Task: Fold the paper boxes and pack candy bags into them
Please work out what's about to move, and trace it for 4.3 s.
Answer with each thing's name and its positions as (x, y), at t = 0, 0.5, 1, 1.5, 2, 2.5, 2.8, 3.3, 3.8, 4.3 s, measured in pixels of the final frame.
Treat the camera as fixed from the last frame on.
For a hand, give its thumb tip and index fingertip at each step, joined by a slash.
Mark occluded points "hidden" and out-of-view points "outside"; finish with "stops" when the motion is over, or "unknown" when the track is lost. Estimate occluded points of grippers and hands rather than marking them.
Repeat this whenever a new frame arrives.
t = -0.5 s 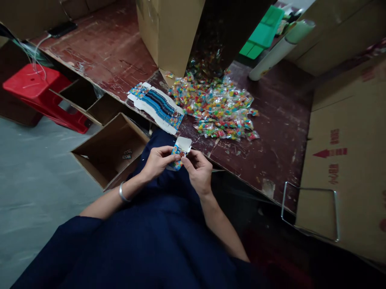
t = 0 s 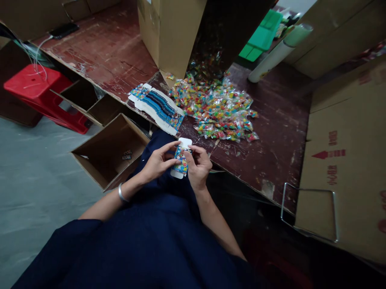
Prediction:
small blue printed paper box: (182, 159) (177, 161) (177, 160) (167, 170) (181, 153) (182, 157) (183, 160) (179, 162) (178, 160) (140, 140)
clear bag of colorful candy: hidden hidden hidden (207, 131) (189, 148) hidden hidden hidden hidden hidden
left hand: (182, 163)/(181, 145) (180, 161)/(175, 146) (178, 161)/(182, 147) (161, 168)/(168, 157) (178, 160)/(176, 154) (185, 162)/(182, 142) (186, 165)/(185, 151) (184, 160)/(174, 150) (181, 162)/(177, 147) (148, 144)/(147, 134)
right hand: (185, 151)/(187, 148) (183, 149)/(188, 151) (183, 150)/(185, 155) (208, 128)/(204, 126) (195, 143)/(195, 147) (191, 148)/(187, 148) (187, 152)/(187, 156) (187, 152)/(190, 150) (181, 148)/(185, 151) (170, 136)/(173, 128)

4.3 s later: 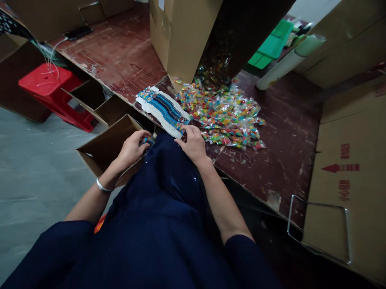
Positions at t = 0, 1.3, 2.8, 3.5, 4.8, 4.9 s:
small blue printed paper box: (147, 142) (131, 164) stops
small blue printed paper box: (183, 127) (181, 156) (182, 165) (174, 172) (189, 162) (189, 163)
clear bag of colorful candy: hidden hidden hidden (222, 141) (194, 153) hidden
left hand: (153, 146)/(153, 137) (186, 161)/(187, 159) (184, 165)/(187, 148) (168, 169)/(173, 164) (186, 170)/(190, 160) (188, 169)/(189, 157)
right hand: (175, 139)/(179, 132) (187, 159)/(194, 152) (189, 153)/(190, 156) (221, 139)/(220, 137) (194, 156)/(192, 158) (194, 155)/(189, 158)

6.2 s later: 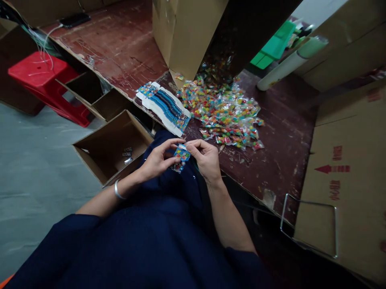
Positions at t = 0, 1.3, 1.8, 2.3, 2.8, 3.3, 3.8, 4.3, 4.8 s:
small blue printed paper box: (181, 157) hidden (136, 154) stops
small blue printed paper box: hidden (186, 125) (179, 155) (182, 154) (184, 161) (181, 158) (181, 162) (172, 164) (183, 159)
clear bag of colorful candy: hidden hidden hidden hidden hidden hidden (207, 133) (204, 132) (208, 145)
left hand: (184, 160)/(184, 143) (166, 135)/(166, 140) (182, 160)/(188, 152) (187, 154)/(185, 152) (185, 161)/(186, 150) (183, 160)/(179, 147) (183, 160)/(184, 147) (174, 158)/(172, 153) (178, 163)/(178, 152)
right hand: (186, 144)/(187, 148) (190, 136)/(185, 134) (179, 162)/(184, 144) (188, 154)/(190, 152) (191, 152)/(190, 152) (186, 149)/(190, 150) (192, 148)/(189, 156) (202, 134)/(203, 129) (209, 145)/(213, 140)

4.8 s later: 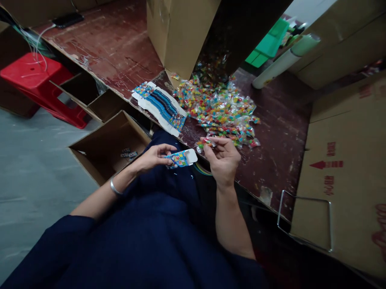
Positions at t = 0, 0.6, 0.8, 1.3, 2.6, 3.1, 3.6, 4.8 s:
small blue printed paper box: (180, 159) (186, 164) (185, 164) (181, 160) (175, 160) (144, 140) hidden hidden
small blue printed paper box: hidden hidden hidden hidden hidden (177, 124) (173, 143) (176, 161)
left hand: (175, 162)/(175, 152) (187, 172)/(183, 161) (187, 171)/(184, 161) (183, 166)/(181, 148) (177, 159)/(179, 145) (148, 145)/(151, 139) (169, 133)/(172, 140) (182, 161)/(179, 150)
right hand: (205, 144)/(209, 139) (194, 154)/(190, 158) (190, 155)/(187, 159) (187, 160)/(179, 157) (179, 147)/(181, 149) (173, 138)/(175, 131) (181, 153)/(175, 154) (184, 153)/(183, 150)

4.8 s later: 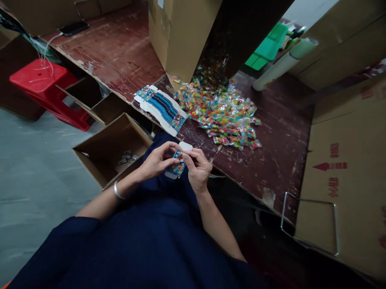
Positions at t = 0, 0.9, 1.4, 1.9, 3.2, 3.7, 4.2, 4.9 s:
small blue printed paper box: (177, 162) (177, 162) (174, 165) (180, 157) (182, 157) (182, 158) (157, 147) hidden
small blue printed paper box: hidden hidden hidden hidden hidden hidden (177, 123) (176, 135)
left hand: (183, 161)/(180, 152) (182, 161)/(182, 146) (170, 162)/(169, 153) (179, 162)/(180, 159) (184, 158)/(181, 145) (181, 159)/(187, 142) (158, 147)/(162, 140) (171, 131)/(175, 141)
right hand: (185, 154)/(184, 151) (184, 148)/(187, 153) (215, 143)/(216, 141) (224, 135)/(221, 138) (187, 149)/(190, 150) (186, 147)/(189, 149) (174, 142)/(177, 137) (183, 151)/(178, 151)

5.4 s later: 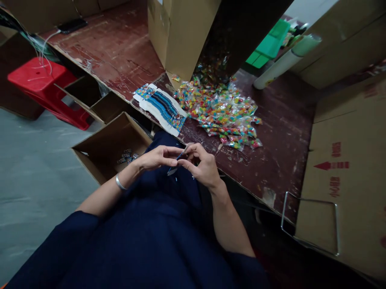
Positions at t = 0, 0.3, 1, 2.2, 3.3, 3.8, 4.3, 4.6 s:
small blue printed paper box: (179, 161) (181, 153) (182, 161) (179, 163) (187, 162) stops
left hand: (180, 164)/(187, 156) (186, 155)/(186, 154) (183, 161)/(183, 150) (180, 160)/(179, 153) (186, 167)/(187, 161) (191, 164)/(188, 150) (188, 163)/(181, 148) (187, 164)/(186, 145)
right hand: (177, 160)/(184, 153) (184, 155)/(192, 148) (189, 151)/(188, 153) (195, 153)/(194, 149) (192, 153)/(189, 152) (193, 156)/(193, 153) (190, 150)/(193, 151) (190, 147)/(193, 150)

